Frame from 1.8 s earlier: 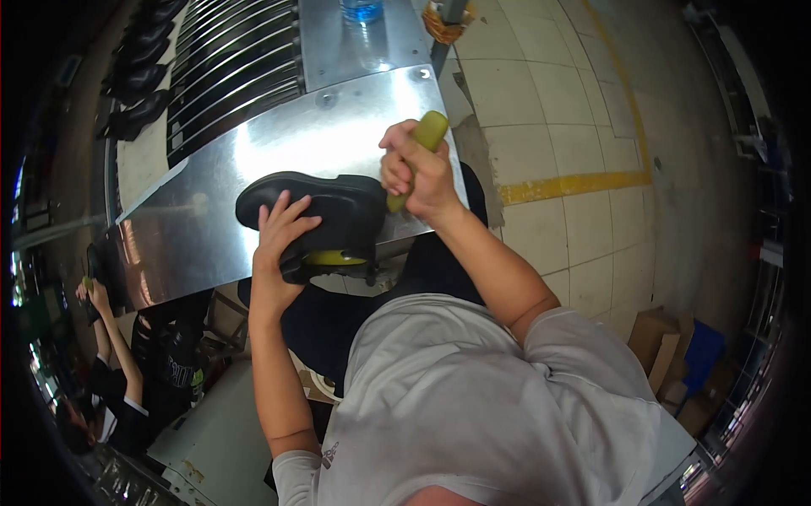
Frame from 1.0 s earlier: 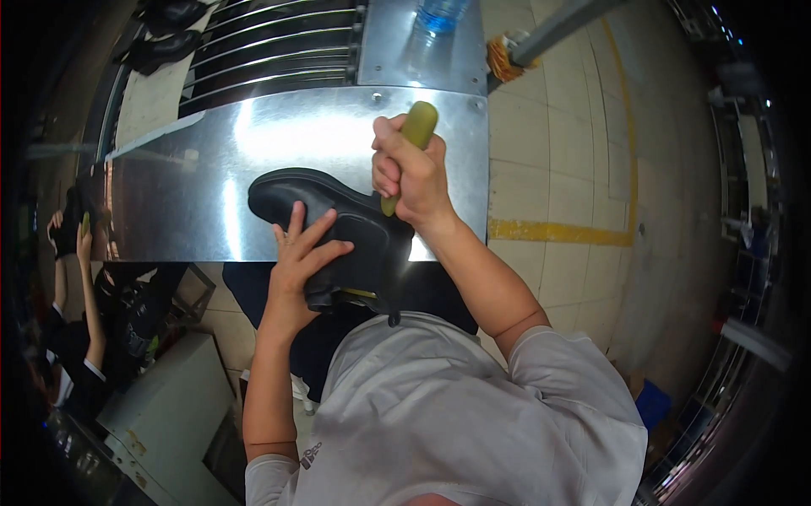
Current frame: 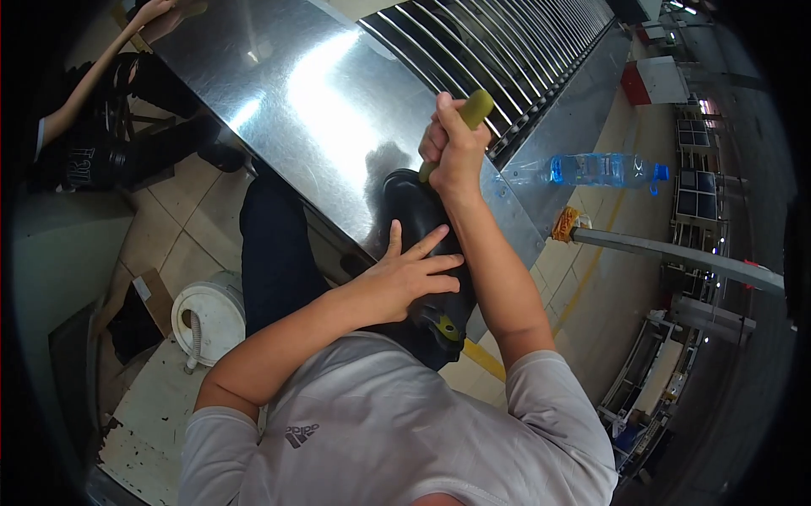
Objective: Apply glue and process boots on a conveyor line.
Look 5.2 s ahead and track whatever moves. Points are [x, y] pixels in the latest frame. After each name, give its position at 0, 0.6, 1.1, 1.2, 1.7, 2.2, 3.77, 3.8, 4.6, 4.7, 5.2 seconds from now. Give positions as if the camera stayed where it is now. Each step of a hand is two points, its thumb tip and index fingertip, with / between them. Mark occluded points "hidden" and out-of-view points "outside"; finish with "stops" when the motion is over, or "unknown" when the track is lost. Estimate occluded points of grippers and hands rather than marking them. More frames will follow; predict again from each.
black ankle boot: [424, 257] [454, 240] [378, 191] [384, 193] [356, 178] [361, 191] [377, 165] [378, 164] [413, 182] [402, 182] [395, 218]
olive-green hand tool: [456, 133] [516, 212] [482, 241] [483, 242] [483, 220] [481, 224] [469, 201] [470, 199] [493, 182] [498, 189] [500, 189]
left hand: [402, 299]/[451, 290] [460, 328]/[462, 250] [341, 210]/[360, 144] [342, 190]/[353, 113] [429, 229]/[440, 186] [430, 244]/[441, 211] [431, 250]/[431, 228] [431, 249]/[431, 227] [431, 193]/[429, 170] [395, 141]/[370, 95] [368, 231]/[341, 194]
right hand: [441, 97]/[441, 115] [518, 187]/[509, 196] [503, 215]/[490, 206] [503, 215]/[490, 207] [509, 199]/[494, 198] [497, 197]/[483, 204] [474, 168]/[463, 186] [474, 167]/[463, 185] [501, 152]/[494, 154] [510, 160]/[501, 160] [514, 162]/[503, 160]

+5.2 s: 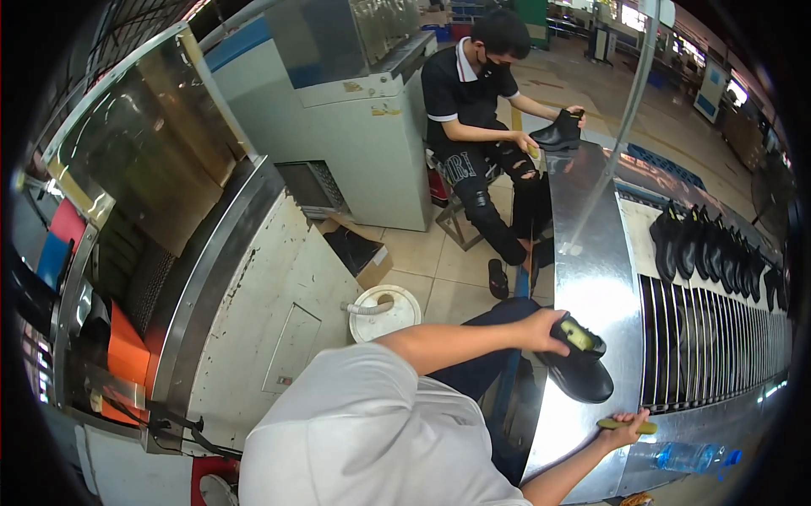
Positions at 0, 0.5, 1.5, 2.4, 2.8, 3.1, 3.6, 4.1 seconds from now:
black ankle boot: [577, 362] [217, 185] hidden hidden hidden hidden hidden hidden
black ankle boot: [665, 245] [665, 245] [665, 245] [665, 245] [665, 245] [665, 245] [665, 245] [647, 226]
olive-green hand tool: [626, 425] [626, 429] [616, 410] [632, 426] [626, 424] [621, 432] [616, 422] [614, 418]
left hand: [563, 351]/[569, 324] [203, 184]/[190, 198] [153, 209]/[140, 215] [160, 222]/[141, 236] [149, 229]/[130, 249] [264, 187]/[249, 172] [616, 279]/[620, 268] [656, 234]/[638, 206]
right hand: [649, 410]/[643, 407] [647, 414]/[645, 408] [637, 403]/[633, 399] [649, 410]/[644, 406] [644, 408]/[641, 404] [638, 417]/[636, 412] [632, 409]/[625, 408] [616, 400]/[617, 399]

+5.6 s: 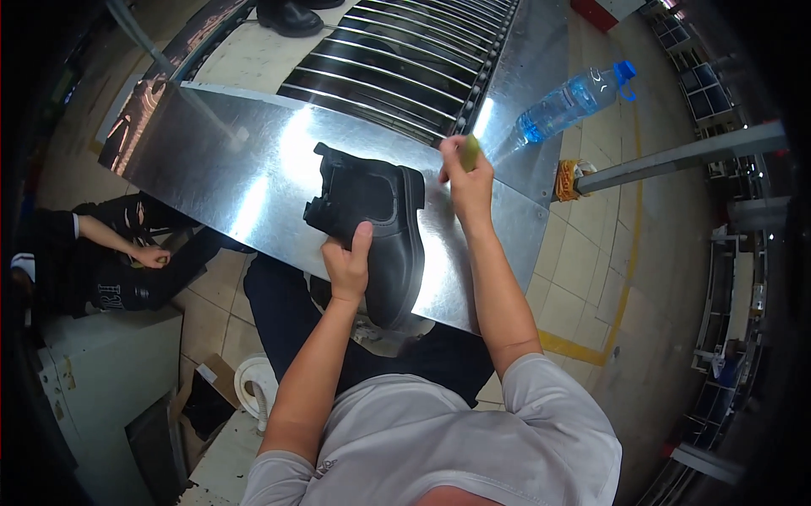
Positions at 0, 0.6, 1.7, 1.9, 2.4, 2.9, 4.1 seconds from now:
black ankle boot: [378, 230] [380, 226] [378, 227] [382, 229] [382, 219] [330, 258] [344, 266]
olive-green hand tool: [464, 158] [444, 155] [463, 231] [464, 274] [394, 378] [437, 354] [424, 217]
left hand: [365, 223]/[366, 218] [371, 222]/[371, 216] [370, 218]/[370, 213] [371, 215]/[372, 212] [371, 211]/[370, 206] [314, 283]/[307, 247] [329, 283]/[318, 248]
right hand: [450, 141]/[449, 143] [451, 122]/[431, 139] [480, 213]/[446, 223] [471, 261]/[440, 261] [358, 383]/[375, 367] [413, 349]/[414, 335] [417, 191]/[412, 205]

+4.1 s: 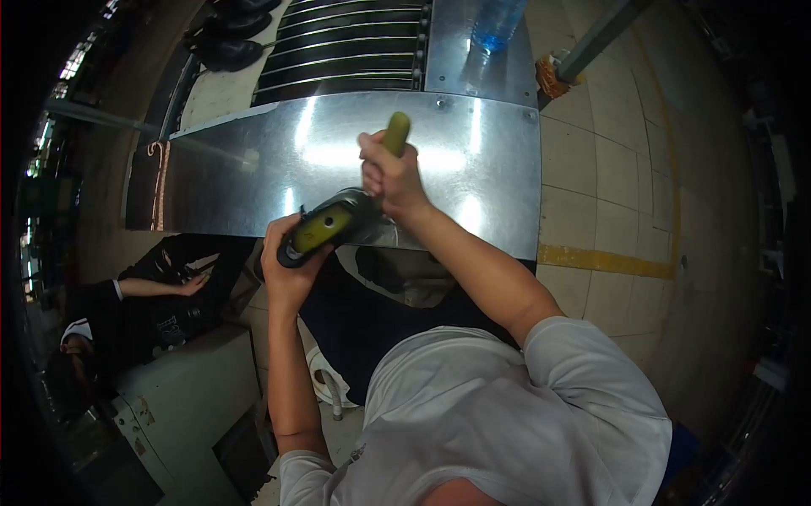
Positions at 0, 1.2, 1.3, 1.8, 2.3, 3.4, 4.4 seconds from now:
black ankle boot: [329, 225] [378, 234] [379, 238] [385, 247] [382, 234] [362, 177] [366, 171]
olive-green hand tool: [389, 154] [450, 144] [439, 141] [349, 161] [269, 171] [510, 169] [493, 178]
left hand: [329, 248]/[306, 219] [379, 255]/[361, 228] [384, 258]/[365, 231] [402, 263]/[382, 239] [409, 266]/[392, 241] [339, 216]/[308, 183] [461, 218]/[443, 162]
right hand: [371, 134]/[374, 149] [425, 134]/[423, 154] [406, 134]/[408, 155] [316, 175]/[330, 180] [247, 180]/[265, 183] [492, 145]/[492, 153] [497, 143]/[495, 149]

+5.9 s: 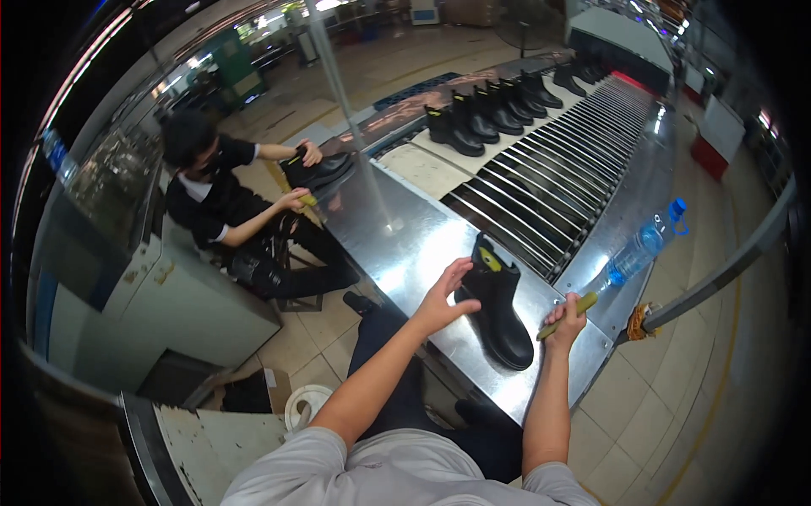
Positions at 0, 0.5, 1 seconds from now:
black ankle boot: [497, 304] [483, 338] [144, 424]
left hand: [480, 300]/[466, 256] [465, 343]/[462, 311] [148, 424]/[143, 436]

